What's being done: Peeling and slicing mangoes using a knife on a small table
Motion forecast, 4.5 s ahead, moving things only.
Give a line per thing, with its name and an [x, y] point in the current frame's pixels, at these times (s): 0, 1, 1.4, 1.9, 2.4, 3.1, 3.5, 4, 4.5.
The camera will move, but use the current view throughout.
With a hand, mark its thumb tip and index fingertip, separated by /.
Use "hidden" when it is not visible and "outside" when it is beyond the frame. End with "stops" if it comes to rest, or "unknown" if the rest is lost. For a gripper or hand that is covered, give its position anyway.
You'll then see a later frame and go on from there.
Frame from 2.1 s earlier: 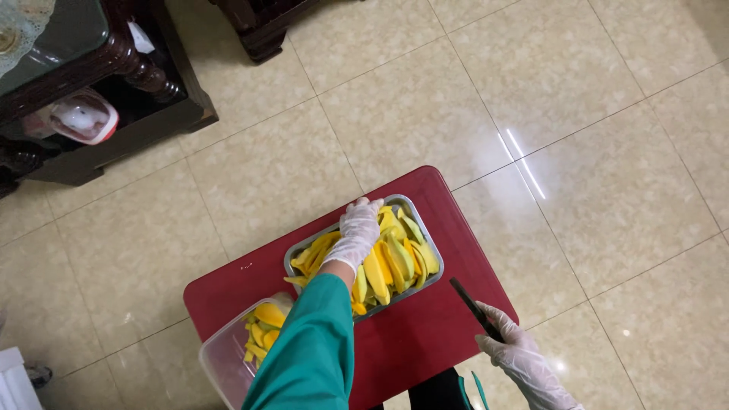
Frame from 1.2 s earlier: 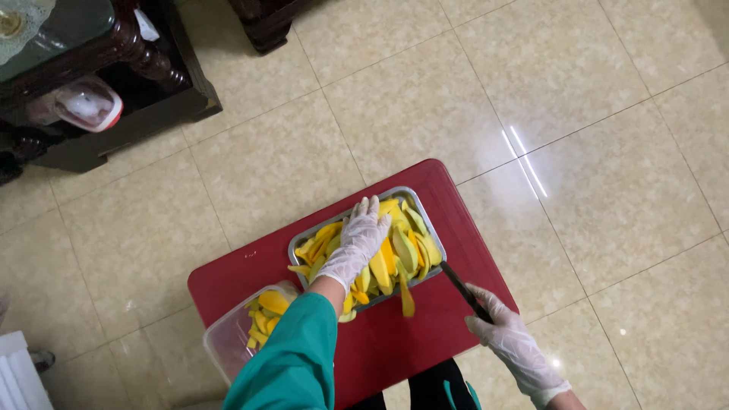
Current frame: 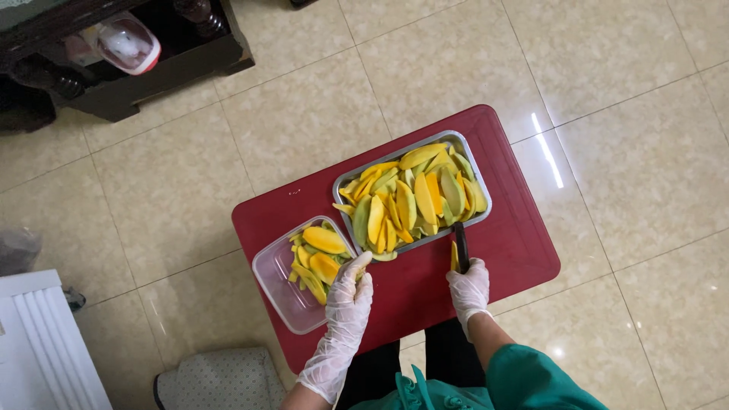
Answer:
dark-bladed knife: [461, 247] [443, 181] [442, 172] [447, 170] [452, 181] [433, 234] [405, 308] [321, 355] [315, 363]
large oval mango piece: [325, 239] [325, 239] [325, 239] [325, 239] [325, 239] [332, 249] [307, 269] [278, 305] [276, 316]
narrow mango sliver: [453, 256] [432, 197] hidden hidden hidden hidden hidden hidden hidden
left hand: [366, 275]/[369, 254] [356, 289]/[358, 269] [334, 292]/[332, 274] [295, 273]/[294, 261] [316, 248]/[313, 248] [325, 241]/[318, 241] [299, 258]/[291, 250] [270, 285]/[260, 254] [259, 281]/[259, 260]
right hand: [451, 275]/[465, 265] [442, 216]/[447, 201] [443, 195]/[444, 192] [446, 190]/[453, 186] [444, 202]/[447, 191] [430, 260]/[431, 245] [384, 294]/[380, 252] [343, 388]/[329, 325] [340, 399]/[320, 336]

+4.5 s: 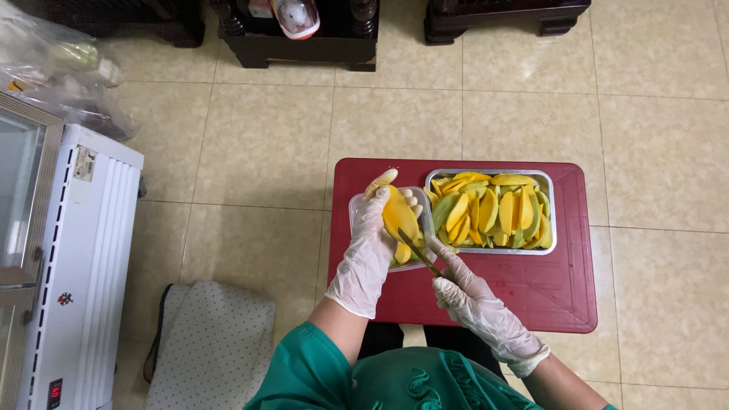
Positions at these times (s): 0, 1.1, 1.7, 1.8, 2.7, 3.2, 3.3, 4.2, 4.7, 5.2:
dark-bladed knife: [421, 255] [422, 214] [415, 253] [418, 256] [523, 255] [532, 268] [532, 269] [525, 273] [516, 265] [515, 254]
large oval mango piece: [399, 214] [434, 241] [427, 272] [430, 276] [469, 226] [473, 194] [473, 195] [477, 205] stops
left hand: [389, 189]/[394, 175] [433, 204]/[438, 199] [444, 274]/[442, 268] [443, 278]/[445, 274] [468, 236]/[474, 217] [456, 208]/[459, 192] [455, 205]/[457, 192] [470, 227]/[461, 202] [479, 238]/[472, 215] [410, 232]/[412, 227]
right hand: [439, 282]/[426, 242] [435, 211]/[439, 198] [433, 287]/[438, 231] [438, 287]/[438, 234] [519, 280]/[523, 252] [530, 291]/[531, 266] [530, 293]/[531, 269] [525, 295]/[526, 271] [515, 287]/[517, 263] [509, 274]/[514, 249]

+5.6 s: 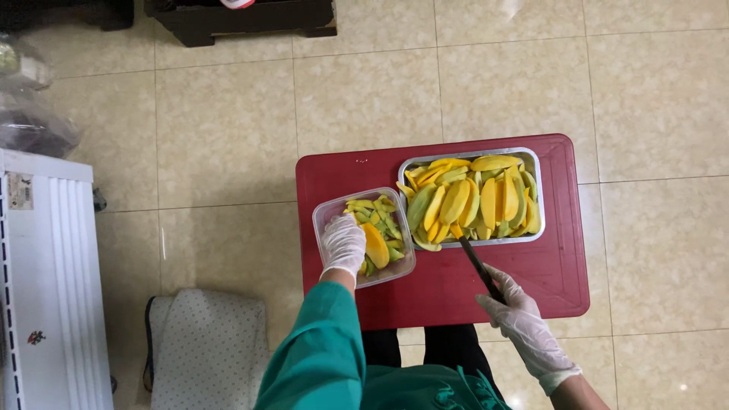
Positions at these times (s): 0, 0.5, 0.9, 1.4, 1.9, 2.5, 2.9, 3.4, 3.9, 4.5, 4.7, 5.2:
dark-bladed knife: [481, 270] [471, 280] [456, 278] [456, 278] [438, 263] [414, 251] [422, 282] [462, 268] [568, 214] [556, 173] [559, 162] [536, 161]
thin flat yellow mango slice: hidden hidden hidden hidden [383, 238] [372, 250] [373, 251] [429, 234] [544, 212] [542, 183] [550, 172] [532, 165]
small bunch of yellow mango strips: hidden hidden hidden hidden [362, 216] [359, 236] [357, 249] [354, 265] [344, 250] [342, 244] stops
left hand: [355, 226]/[344, 215] [351, 227]/[337, 219] [351, 230]/[341, 219] [353, 219]/[349, 213] [374, 218]/[370, 205] [358, 233]/[358, 209] [379, 239]/[369, 212] [366, 234]/[360, 231] [353, 247]/[348, 247] [361, 265]/[362, 262] [363, 267]/[364, 262] [369, 266]/[372, 260]
right hand: [480, 298]/[481, 265] [469, 307]/[469, 276] [455, 305]/[458, 275] [454, 307]/[454, 276] [417, 258]/[420, 249] [388, 263]/[395, 248] [387, 266]/[393, 246] [436, 242]/[446, 224] [546, 219]/[555, 209] [550, 196]/[552, 186] [555, 187]/[555, 174] [539, 181]/[539, 171]

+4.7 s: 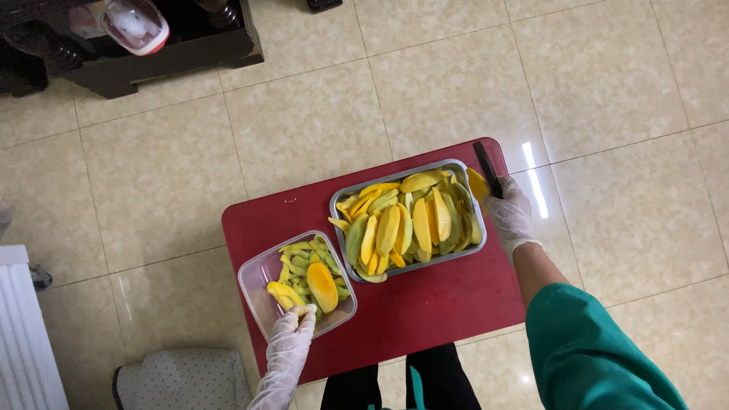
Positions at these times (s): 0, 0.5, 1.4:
dark-bladed knife: [487, 171] [469, 170] [500, 264]
thin flat yellow mango slice: [477, 186] [463, 177] [463, 189]
right hand: [488, 198]/[487, 183] [475, 191]/[475, 179] [491, 286]/[504, 257]

